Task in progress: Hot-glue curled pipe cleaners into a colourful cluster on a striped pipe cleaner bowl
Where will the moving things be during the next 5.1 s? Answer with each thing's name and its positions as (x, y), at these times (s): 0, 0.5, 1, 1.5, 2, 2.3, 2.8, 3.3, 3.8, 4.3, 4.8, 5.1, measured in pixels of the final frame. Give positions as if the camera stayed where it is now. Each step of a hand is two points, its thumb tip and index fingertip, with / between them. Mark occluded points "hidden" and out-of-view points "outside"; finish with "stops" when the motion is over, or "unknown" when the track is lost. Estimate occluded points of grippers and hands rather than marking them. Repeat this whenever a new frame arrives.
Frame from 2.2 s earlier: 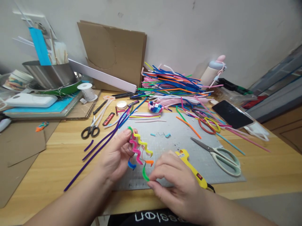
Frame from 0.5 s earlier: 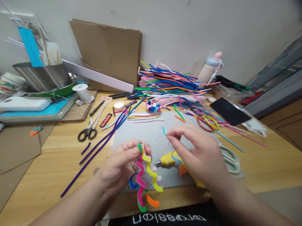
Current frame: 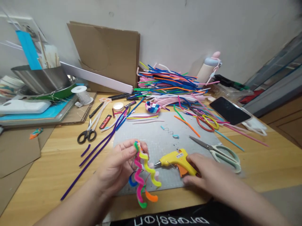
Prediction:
colourful curled pipe cleaner bunch: (143, 173) (143, 176) (145, 185) (144, 186) (144, 186) (144, 186) (144, 177) (139, 173) (140, 176) (143, 179) stops
light blue curled pipe cleaner: (169, 132) (169, 132) (169, 132) (169, 132) (169, 132) (169, 132) (169, 132) (169, 132) (162, 130) hidden hidden hidden
yellow hot glue gun: (180, 161) (213, 155) (199, 177) (197, 175) (197, 176) (197, 177) (199, 179) (175, 165) (171, 164) stops
left hand: (139, 149)/(143, 150) (140, 153)/(143, 154) (143, 161)/(144, 160) (143, 162)/(144, 159) (142, 162)/(144, 159) (141, 160)/(143, 157) (141, 155)/(143, 155) (135, 151)/(138, 150) (139, 153)/(141, 153) (141, 155)/(144, 152) (143, 158)/(146, 154) (145, 157)/(148, 153)
right hand: (185, 171)/(188, 166) (219, 165)/(202, 165) (186, 192)/(182, 189) (186, 188)/(183, 186) (187, 189)/(183, 179) (187, 189)/(181, 186) (191, 189)/(184, 180) (177, 152)/(186, 164) (165, 129)/(163, 131) (158, 164)/(152, 166) (155, 164)/(149, 166) (155, 165)/(149, 169)

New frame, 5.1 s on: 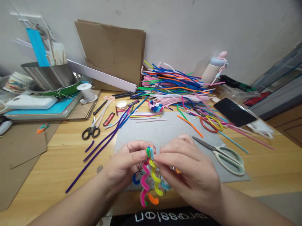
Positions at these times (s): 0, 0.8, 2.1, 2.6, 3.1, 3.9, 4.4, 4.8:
colourful curled pipe cleaner bunch: (149, 176) (151, 175) (151, 175) (152, 176) (150, 174) (151, 174) (149, 177) (155, 176)
left hand: (150, 153)/(152, 150) (155, 155)/(153, 152) (155, 156)/(151, 153) (155, 155)/(149, 154) (155, 154)/(150, 153) (156, 156)/(152, 156) (154, 156)/(152, 154) (158, 169)/(159, 166)
right hand: (160, 161)/(153, 164) (160, 163)/(156, 164) (161, 165)/(156, 164) (162, 164)/(154, 161) (162, 163)/(154, 161) (163, 166)/(154, 165) (167, 167)/(156, 164) (166, 166)/(165, 170)

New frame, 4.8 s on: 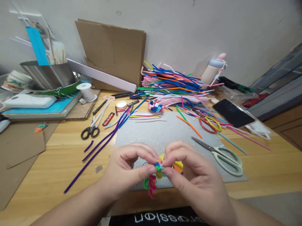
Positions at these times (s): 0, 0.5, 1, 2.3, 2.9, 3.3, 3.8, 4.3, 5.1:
colourful curled pipe cleaner bunch: (155, 176) (156, 175) (155, 175) (158, 169) (157, 172) (158, 172) (156, 174) stops
left hand: (158, 169)/(159, 166) (158, 171)/(160, 167) (157, 166)/(158, 164) (157, 162)/(154, 154) (157, 163)/(155, 161) stops
right hand: (166, 166)/(165, 170) (161, 166)/(161, 169) (157, 165)/(164, 164) (156, 158)/(159, 160) (156, 160)/(159, 163) (159, 159)/(160, 163) (157, 158)/(160, 165) (155, 158)/(158, 163) (154, 159)/(157, 165)

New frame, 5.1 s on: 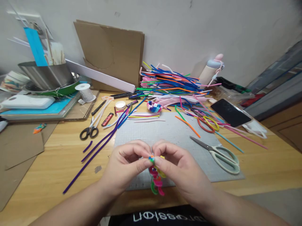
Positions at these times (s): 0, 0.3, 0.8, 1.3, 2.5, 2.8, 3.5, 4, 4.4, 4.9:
colourful curled pipe cleaner bunch: (155, 173) (156, 175) (156, 173) (144, 162) (160, 176) (161, 179) (167, 184) (171, 187) (172, 186) (168, 182)
light blue curled pipe cleaner: hidden hidden (162, 167) (149, 155) hidden hidden hidden (170, 173) (170, 171) (173, 170)
left hand: (155, 162)/(153, 161) (154, 161)/(153, 160) (152, 157)/(150, 156) (135, 141)/(137, 141) (155, 159)/(154, 154) (156, 162)/(154, 156) (158, 171)/(155, 166) (154, 174)/(149, 169) (152, 172)/(148, 167) (144, 167)/(140, 163)
right hand: (152, 158)/(156, 164) (152, 158)/(157, 164) (163, 152)/(157, 153) (166, 163)/(166, 158) (158, 161)/(158, 161) (158, 163)/(158, 164) (159, 167)/(160, 171) (189, 162)/(186, 161) (190, 175)/(188, 174) (198, 171)/(201, 178)

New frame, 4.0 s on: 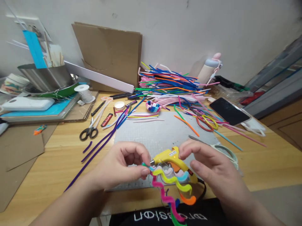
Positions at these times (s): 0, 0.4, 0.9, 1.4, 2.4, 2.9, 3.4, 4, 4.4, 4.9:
colourful curled pipe cleaner bunch: (168, 185) (169, 184) (165, 180) (168, 183) (177, 191) (193, 221) (194, 211) (178, 159) (155, 132) (142, 118)
left hand: (152, 173)/(147, 168) (150, 170)/(145, 166) (142, 166)/(138, 162) (150, 172)/(148, 170) (170, 194)/(164, 175) (190, 210)/(185, 190) (186, 195)/(190, 186) (159, 145)/(154, 144) unknown
right hand: (186, 160)/(182, 160) (186, 173)/(185, 173) (195, 169)/(198, 175) (191, 164)/(190, 168) (173, 187)/(168, 178) (190, 196)/(186, 190) (194, 192)/(195, 204) (209, 133)/(201, 133) (176, 119)/(174, 124) (177, 176)/(188, 178)

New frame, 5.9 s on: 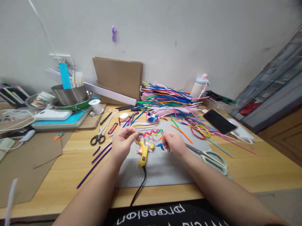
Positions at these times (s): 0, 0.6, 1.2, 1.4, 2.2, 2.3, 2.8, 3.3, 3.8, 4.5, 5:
colourful curled pipe cleaner bunch: (150, 136) (150, 137) (148, 133) (151, 135) (152, 135) (152, 135) (153, 139) (153, 141) (155, 141) (155, 143) (152, 138)
left hand: (139, 134)/(137, 134) (141, 137)/(141, 137) (139, 133)/(136, 132) (141, 135)/(138, 133) (140, 136)/(140, 134) (139, 136)/(139, 134) (143, 137)/(142, 135) (143, 138)/(142, 134) (145, 137)/(141, 136) (144, 137)/(140, 137) (141, 141)/(142, 140)
right hand: (161, 131)/(164, 144) (160, 151)/(160, 151) (177, 146)/(177, 142) (171, 143)/(173, 134) (162, 154)/(159, 155) (160, 155)/(156, 157) (175, 156)/(178, 150) (165, 145)/(164, 145) (165, 152)/(163, 152) (159, 163)/(158, 161) (165, 152)/(162, 150)

